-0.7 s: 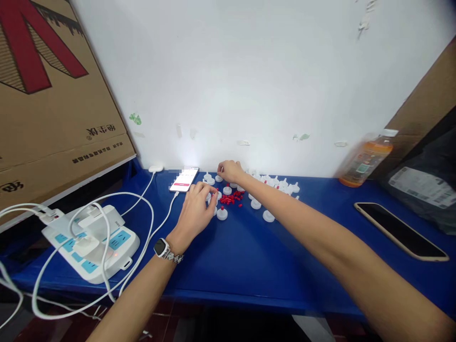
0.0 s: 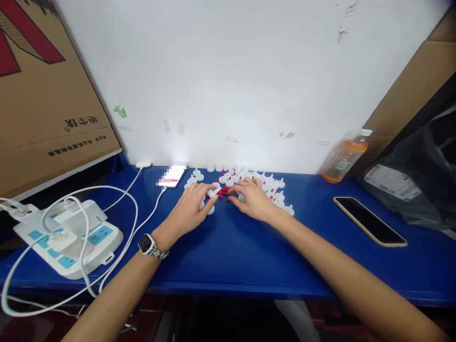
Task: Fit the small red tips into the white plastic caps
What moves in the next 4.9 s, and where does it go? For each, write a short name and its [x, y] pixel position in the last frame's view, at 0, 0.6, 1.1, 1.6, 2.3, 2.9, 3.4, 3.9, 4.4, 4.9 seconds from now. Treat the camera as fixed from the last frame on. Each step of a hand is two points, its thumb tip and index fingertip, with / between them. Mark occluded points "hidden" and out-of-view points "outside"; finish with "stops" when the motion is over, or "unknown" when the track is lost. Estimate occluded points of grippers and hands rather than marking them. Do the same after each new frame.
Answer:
white plastic cap: [199, 177] [199, 177] [199, 177] [199, 177] [199, 177] [198, 177] [212, 192] [213, 196] stops
left hand: [218, 198]/[218, 189] [219, 199]/[221, 188] [222, 203]/[227, 182] [221, 202]/[225, 176] [213, 202]/[212, 204] [194, 189]/[194, 194] [218, 197]/[219, 190] [219, 200]/[218, 196] stops
right hand: [229, 196]/[227, 196] [228, 186]/[230, 188] [226, 188]/[232, 192] [224, 189]/[231, 197] [213, 170]/[214, 170] [198, 172]/[199, 173] [221, 183]/[220, 190] [228, 192]/[229, 195] [223, 185]/[224, 187] [222, 186]/[227, 193]

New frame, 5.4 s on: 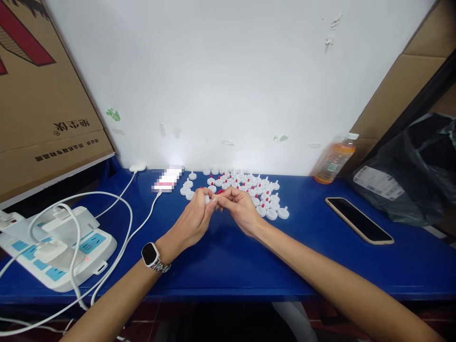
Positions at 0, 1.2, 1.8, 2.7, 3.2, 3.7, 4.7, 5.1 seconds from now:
white plastic cap: [192, 176] [192, 177] [211, 195] [215, 200] [217, 203] [218, 202] [214, 198] [213, 199]
left hand: [214, 200]/[215, 198] [184, 191]/[182, 200] [215, 202]/[216, 192] [217, 207]/[220, 197] [221, 210]/[228, 195] [220, 209]/[221, 183] [219, 202]/[221, 182] [217, 201]/[220, 181]
right hand: [215, 199]/[220, 203] [192, 174]/[193, 171] [217, 185]/[218, 192] [223, 198]/[221, 197] [225, 196]/[226, 198] [221, 196]/[227, 201] [224, 190]/[232, 203] [218, 201]/[224, 212]

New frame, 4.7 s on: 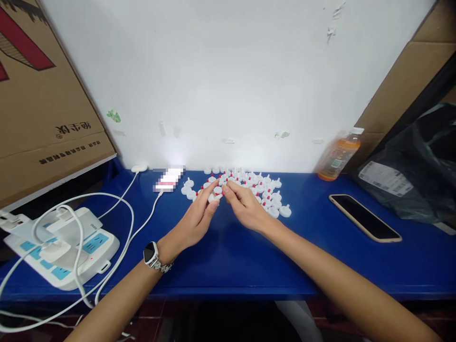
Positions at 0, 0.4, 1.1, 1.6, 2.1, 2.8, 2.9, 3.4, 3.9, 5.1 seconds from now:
white plastic cap: [213, 198] [212, 199] [221, 201] [217, 203] [218, 201] [233, 202] stops
white plastic cap: [190, 183] [190, 183] [190, 183] [190, 183] [190, 183] [190, 183] [190, 183] [190, 183] [192, 181] [212, 193]
small red tip: hidden hidden hidden [223, 193] [222, 193] [234, 194] [234, 194] hidden hidden hidden
left hand: [218, 201]/[220, 180] [216, 200]/[219, 180] [225, 207]/[228, 191] [222, 209]/[223, 200] [224, 208]/[224, 199] [207, 197]/[206, 198] [203, 196]/[203, 197] [178, 195]/[179, 196] [188, 187]/[184, 180] [214, 202]/[213, 198]
right hand: [223, 189]/[231, 202] [217, 200]/[223, 212] [226, 182]/[236, 202] [223, 186]/[240, 206] [220, 188]/[235, 201] [233, 198]/[233, 200] [233, 196]/[232, 195] [196, 179]/[197, 178] [194, 174]/[195, 176] [218, 183]/[223, 188]

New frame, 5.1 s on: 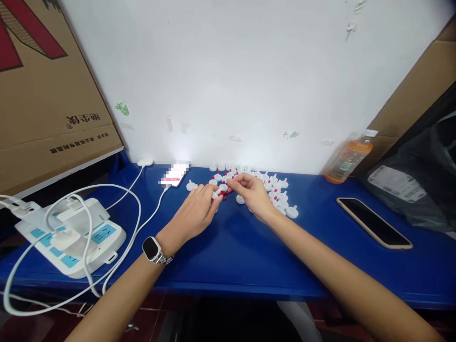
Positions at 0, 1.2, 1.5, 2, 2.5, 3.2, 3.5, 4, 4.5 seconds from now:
white plastic cap: [220, 190] [237, 202] [236, 202] [236, 202] [236, 202] hidden hidden hidden hidden
white plastic cap: [192, 186] [192, 186] [192, 186] [195, 183] [195, 181] [214, 196] [211, 196] [215, 194] [220, 197]
left hand: [222, 199]/[220, 195] [196, 186]/[197, 186] [183, 189]/[182, 188] [187, 188]/[183, 188] [190, 190]/[188, 190] [220, 200]/[218, 195] [219, 200]/[217, 194] [221, 199]/[223, 194] [225, 201]/[226, 185]
right hand: [227, 180]/[231, 185] [236, 195]/[235, 194] [203, 182]/[205, 183] [195, 178]/[196, 179] [194, 176]/[195, 177] [227, 198]/[226, 197] [226, 197]/[226, 199] [222, 187]/[224, 190] [222, 185]/[230, 192]

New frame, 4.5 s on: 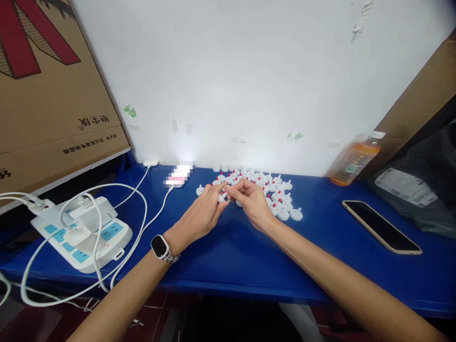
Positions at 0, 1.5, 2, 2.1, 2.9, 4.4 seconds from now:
white plastic cap: [200, 191] [200, 185] [209, 191] [210, 191] [225, 197] [229, 177]
left hand: [228, 202]/[229, 185] [206, 188]/[203, 176] [215, 194]/[216, 191] [215, 194]/[216, 190] [229, 204]/[232, 198] [222, 207]/[221, 203]
right hand: [226, 186]/[233, 193] [202, 177]/[205, 180] [220, 196]/[223, 195] [220, 195]/[223, 195] [231, 192]/[232, 193] [233, 172]/[233, 173]

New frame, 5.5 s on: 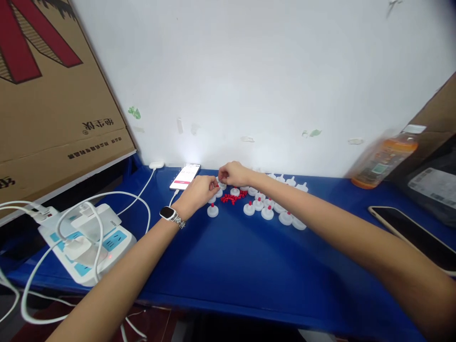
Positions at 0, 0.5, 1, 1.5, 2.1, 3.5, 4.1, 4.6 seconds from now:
white plastic cap: hidden hidden hidden [223, 169] [222, 199] [229, 207] [227, 202] [225, 183]
white cap with red tip: [212, 211] [212, 211] [212, 192] hidden hidden [213, 189] stops
left hand: [221, 189]/[217, 191] [218, 177]/[212, 175] [215, 187]/[213, 189] [216, 180]/[217, 183] [228, 203]/[229, 198] [234, 213]/[236, 206] [232, 206]/[232, 184] [223, 199]/[219, 190]
right hand: [225, 181]/[221, 182] [224, 171]/[224, 168] [221, 175]/[220, 173] [224, 168]/[224, 166] [233, 193]/[232, 194] [236, 199]/[234, 202] [232, 194]/[231, 197] [226, 177]/[224, 180]

